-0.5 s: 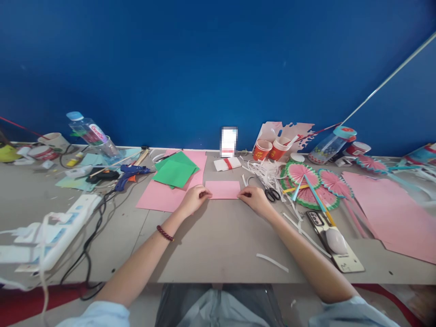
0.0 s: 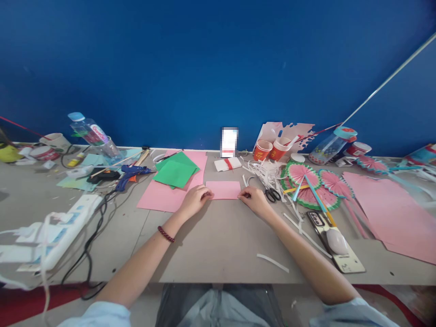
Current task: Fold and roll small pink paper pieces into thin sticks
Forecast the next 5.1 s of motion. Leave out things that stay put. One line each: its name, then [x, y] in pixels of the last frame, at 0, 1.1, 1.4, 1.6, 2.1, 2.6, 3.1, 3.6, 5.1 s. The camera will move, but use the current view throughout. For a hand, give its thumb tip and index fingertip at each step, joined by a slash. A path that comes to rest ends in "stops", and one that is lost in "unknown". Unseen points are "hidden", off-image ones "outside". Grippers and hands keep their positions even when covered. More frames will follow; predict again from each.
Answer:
left hand: [212, 194]/[212, 196] [217, 210]/[219, 200] [221, 215]/[221, 205] [220, 216]/[223, 206] [222, 218]/[224, 202] [222, 217]/[226, 200] [222, 213]/[225, 199] [215, 198]/[217, 200] [210, 191]/[213, 190]
right hand: [240, 196]/[239, 198] [238, 208]/[233, 201] [235, 211]/[232, 200] [234, 212]/[231, 200] [231, 213]/[228, 198] [232, 214]/[228, 199] [232, 213]/[228, 198] [237, 200]/[234, 198] [243, 192]/[239, 195]

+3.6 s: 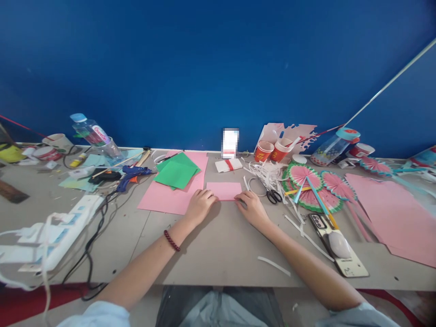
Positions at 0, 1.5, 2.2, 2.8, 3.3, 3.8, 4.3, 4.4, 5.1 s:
left hand: [216, 199]/[218, 201] [211, 192]/[214, 191] [222, 202]/[221, 200] [211, 196]/[218, 189] [215, 198]/[224, 193] [214, 198]/[218, 195] [215, 200]/[218, 196] [215, 199]/[217, 198] [214, 198]/[215, 199]
right hand: [238, 201]/[235, 199] [245, 193]/[241, 196] [237, 201]/[232, 201] [236, 206]/[233, 203] [240, 201]/[232, 197] [242, 197]/[238, 198] stops

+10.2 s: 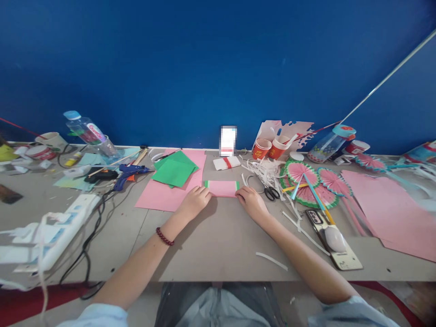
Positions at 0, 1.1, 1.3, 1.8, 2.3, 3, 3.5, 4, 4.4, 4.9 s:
left hand: [206, 196]/[208, 198] [213, 210]/[215, 199] [214, 210]/[216, 202] [215, 211]/[219, 197] [215, 213]/[220, 202] [220, 212]/[223, 200] [221, 212]/[224, 198] [220, 213]/[224, 198] [220, 212]/[223, 198] [214, 202]/[218, 200]
right hand: [239, 195]/[235, 196] [238, 207]/[233, 199] [238, 208]/[232, 202] [238, 207]/[231, 199] [234, 209]/[228, 198] [232, 210]/[226, 196] [232, 211]/[225, 196] [232, 211]/[225, 196] [231, 210]/[225, 196] [235, 202]/[231, 199]

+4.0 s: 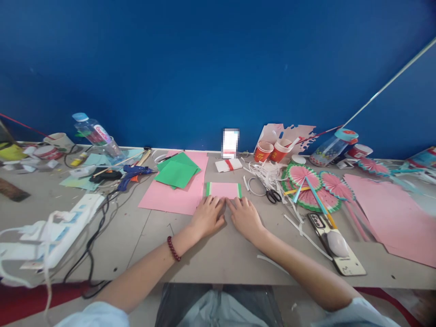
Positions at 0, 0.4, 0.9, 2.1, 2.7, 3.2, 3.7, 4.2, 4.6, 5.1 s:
small pink paper with green edges: [223, 191] [223, 190] [224, 190] [226, 196] [227, 219] [226, 211] [225, 207] [225, 206] stops
left hand: [222, 215]/[226, 200] [222, 214]/[225, 200] [216, 204]/[220, 202] [219, 203]/[221, 200] [223, 210]/[227, 209] [217, 202]/[224, 201] [220, 203]/[224, 204] [221, 204]/[225, 205] [218, 201]/[221, 203] [222, 203]/[223, 205]
right hand: [233, 213]/[227, 198] [233, 212]/[227, 198] [237, 204]/[232, 201] [230, 217]/[218, 210] [234, 205]/[227, 202] [234, 202]/[230, 202] [229, 206]/[229, 202] [231, 205]/[228, 205] [235, 201]/[232, 202] [230, 205]/[227, 206]

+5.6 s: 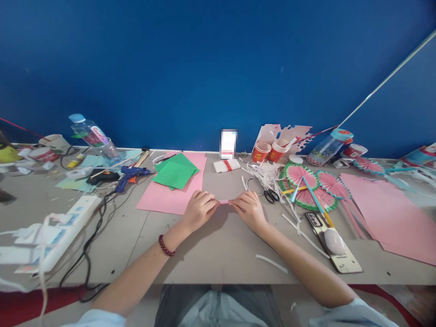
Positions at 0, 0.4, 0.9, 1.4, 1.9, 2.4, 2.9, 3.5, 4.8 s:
small pink paper with green edges: [223, 203] [224, 203] [222, 201] [224, 199] [224, 198] [224, 188] [222, 193] stops
left hand: [218, 203]/[220, 205] [221, 206]/[222, 206] [217, 202]/[218, 206] [220, 206]/[219, 201] [208, 198]/[216, 197] [209, 195]/[214, 195] [210, 200]/[214, 201] [210, 200]/[214, 202] [212, 196]/[213, 198]
right hand: [232, 203]/[229, 204] [230, 204]/[227, 207] [226, 210]/[225, 201] [236, 199]/[233, 201] [240, 195]/[235, 196] [241, 195]/[234, 192] [237, 199]/[236, 200] stops

